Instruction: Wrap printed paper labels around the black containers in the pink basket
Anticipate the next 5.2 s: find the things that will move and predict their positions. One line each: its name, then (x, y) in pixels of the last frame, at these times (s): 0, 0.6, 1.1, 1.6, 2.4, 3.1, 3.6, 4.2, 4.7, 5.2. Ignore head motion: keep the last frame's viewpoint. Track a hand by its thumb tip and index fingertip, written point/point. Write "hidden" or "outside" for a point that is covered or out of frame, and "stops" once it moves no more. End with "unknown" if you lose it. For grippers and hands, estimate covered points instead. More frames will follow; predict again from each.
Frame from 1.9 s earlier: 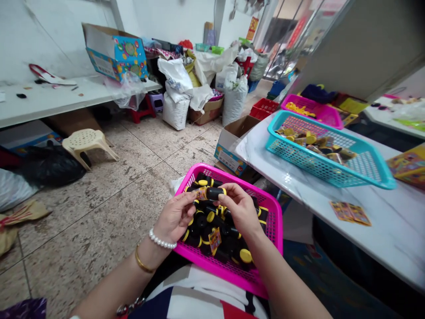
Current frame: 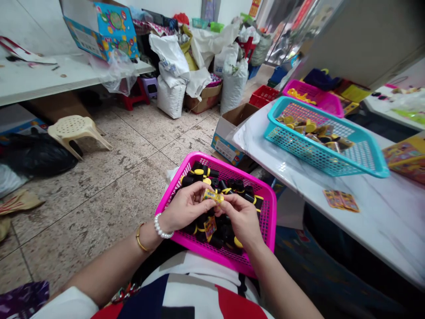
printed yellow label: (212, 196) (216, 201) (293, 136) hidden hidden hidden hidden hidden hidden hidden
black container with yellow cap: (214, 197) (218, 203) (294, 139) hidden hidden hidden hidden hidden hidden hidden
printed yellow label: (210, 228) (210, 228) (210, 228) (211, 229) (236, 214) (224, 216) (218, 216) (198, 198) (198, 197) (205, 196)
left hand: (218, 201)/(215, 194) (218, 189)/(214, 203) (212, 193)/(214, 197) (205, 197)/(204, 199) (212, 211)/(210, 215) (217, 214)/(222, 214) (217, 214)/(217, 211) (200, 196)/(195, 201) (200, 196)/(200, 196) (208, 193)/(207, 195)
right hand: (221, 202)/(219, 199) (223, 206)/(224, 199) (296, 147)/(308, 139) (212, 222)/(209, 219) (238, 213)/(237, 212) (232, 209)/(229, 221) (228, 213)/(227, 224) (226, 203)/(225, 199) (215, 212)/(208, 203) (227, 203)/(228, 190)

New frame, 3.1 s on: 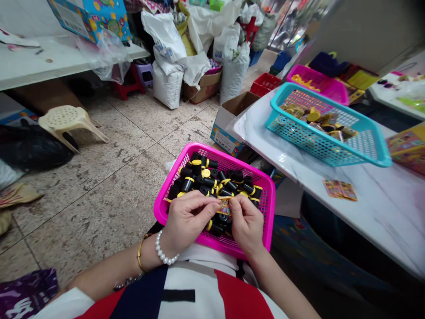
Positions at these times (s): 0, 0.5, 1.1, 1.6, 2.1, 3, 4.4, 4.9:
printed yellow label: (224, 206) (219, 206) (197, 189) (198, 188) (206, 187) (210, 185) (220, 195) (220, 198)
black container with yellow cap: hidden hidden hidden hidden (223, 189) (236, 190) (223, 196) (221, 199)
left hand: (217, 205)/(221, 204) (216, 205)/(217, 202) (199, 187)/(195, 192) (199, 187)/(199, 187) (207, 184)/(206, 186) (208, 180)/(207, 182) (227, 202)/(229, 191) (220, 188)/(214, 194)
right hand: (232, 199)/(229, 211) (228, 203)/(227, 214) (226, 194)/(224, 190) (215, 203)/(207, 194) (227, 194)/(228, 181) (237, 194)/(240, 184) (227, 204)/(228, 195) (224, 204)/(225, 191)

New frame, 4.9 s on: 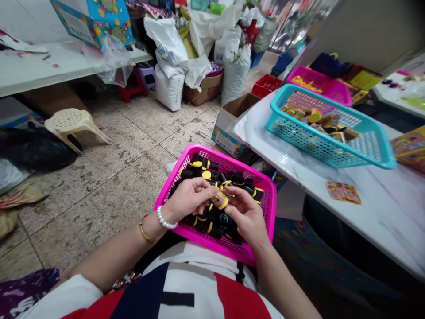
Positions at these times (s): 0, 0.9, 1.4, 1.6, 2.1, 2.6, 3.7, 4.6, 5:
printed yellow label: (219, 199) (334, 94) hidden hidden hidden hidden hidden hidden hidden
black container with yellow cap: (220, 201) (333, 96) hidden hidden hidden hidden hidden hidden hidden
printed yellow label: (236, 205) (236, 205) (240, 208) (231, 209) (216, 199) (215, 206) (223, 203) (202, 182) (199, 184)
left hand: (219, 189)/(213, 195) (217, 201)/(217, 199) (217, 201)/(218, 207) (227, 204)/(226, 215) (211, 198)/(209, 206) (219, 192)/(215, 194) (221, 204)/(218, 198) (186, 183)/(188, 182) (193, 187)/(191, 185)
right hand: (223, 206)/(224, 193) (334, 114)/(334, 98) (249, 207)/(243, 206) (243, 219)/(236, 210) (221, 194)/(219, 206) (221, 198)/(222, 212) (229, 203)/(224, 214) (202, 186)/(206, 198) (198, 191)/(198, 197)

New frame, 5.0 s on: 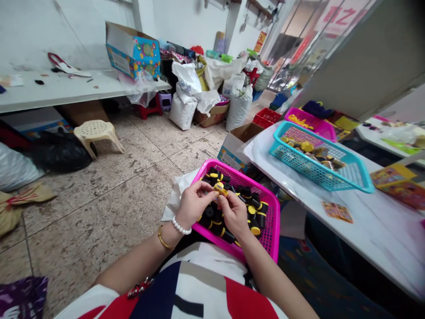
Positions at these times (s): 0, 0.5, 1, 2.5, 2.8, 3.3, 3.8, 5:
printed yellow label: (220, 191) (226, 193) (225, 198) (210, 185) (215, 188) (217, 192) (219, 195) (223, 200)
black container with yellow cap: hidden hidden hidden (227, 181) (230, 189) (230, 191) (229, 194) (226, 200)
left hand: (218, 192)/(214, 190) (219, 193)/(219, 193) (219, 195)/(220, 194) (211, 187)/(208, 185) (216, 189)/(212, 189) (214, 193)/(211, 192) (214, 192)/(215, 192) (230, 203)/(231, 198)
right hand: (220, 196)/(219, 202) (226, 197)/(221, 198) (228, 197)/(222, 203) (226, 181)/(224, 174) (232, 190)/(230, 184) (234, 189)/(231, 187) (231, 194)/(232, 191) (230, 205)/(229, 201)

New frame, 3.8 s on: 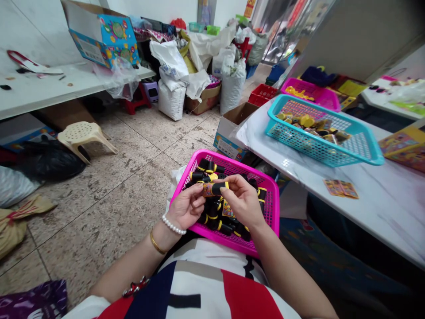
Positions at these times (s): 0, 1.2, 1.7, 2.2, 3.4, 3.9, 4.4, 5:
printed yellow label: (209, 190) (213, 194) (221, 201) (316, 108) hidden hidden hidden hidden
black container with yellow cap: (219, 188) (217, 194) (223, 202) (316, 109) hidden hidden hidden hidden
printed yellow label: (228, 209) (228, 209) (228, 209) (228, 209) (224, 197) (217, 195) (200, 186) (202, 184)
left hand: (203, 186)/(205, 186) (221, 197)/(222, 190) (222, 193)/(218, 200) (224, 201)/(220, 203) (212, 196)/(217, 197) (218, 200)/(219, 199) (200, 184)/(199, 184) (200, 181)/(201, 182)
right hand: (220, 187)/(222, 184) (221, 200)/(221, 194) (225, 201)/(223, 188) (324, 113)/(313, 110) (232, 189)/(231, 202) (223, 197)/(221, 205) (209, 175)/(207, 173) (221, 178)/(220, 166)

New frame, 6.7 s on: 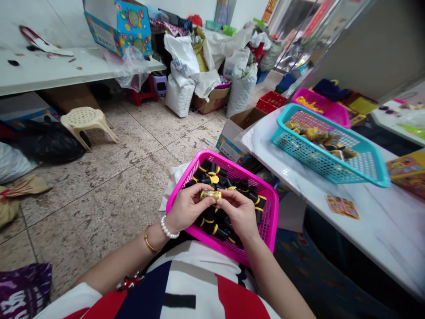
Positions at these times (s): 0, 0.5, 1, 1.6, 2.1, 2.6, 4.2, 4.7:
printed yellow label: (210, 195) (212, 194) (216, 204) (216, 208) (218, 208) (288, 147) hidden hidden
black container with yellow cap: (214, 195) (215, 195) (218, 205) (216, 211) (218, 210) (290, 149) hidden hidden
small stack of printed labels: (342, 206) (342, 206) (342, 206) (342, 206) (342, 206) (342, 206) (353, 201) (349, 202)
left hand: (217, 198)/(216, 190) (217, 199)/(216, 190) (216, 195)/(210, 204) (217, 195)/(215, 205) (218, 195)/(214, 208) (221, 203)/(220, 201) unknown
right hand: (217, 200)/(218, 192) (221, 196)/(218, 194) (223, 206)/(226, 201) (222, 212)/(224, 209) (224, 209)/(224, 207) (285, 155)/(291, 146) (364, 204)/(365, 210) (346, 204)/(360, 208)

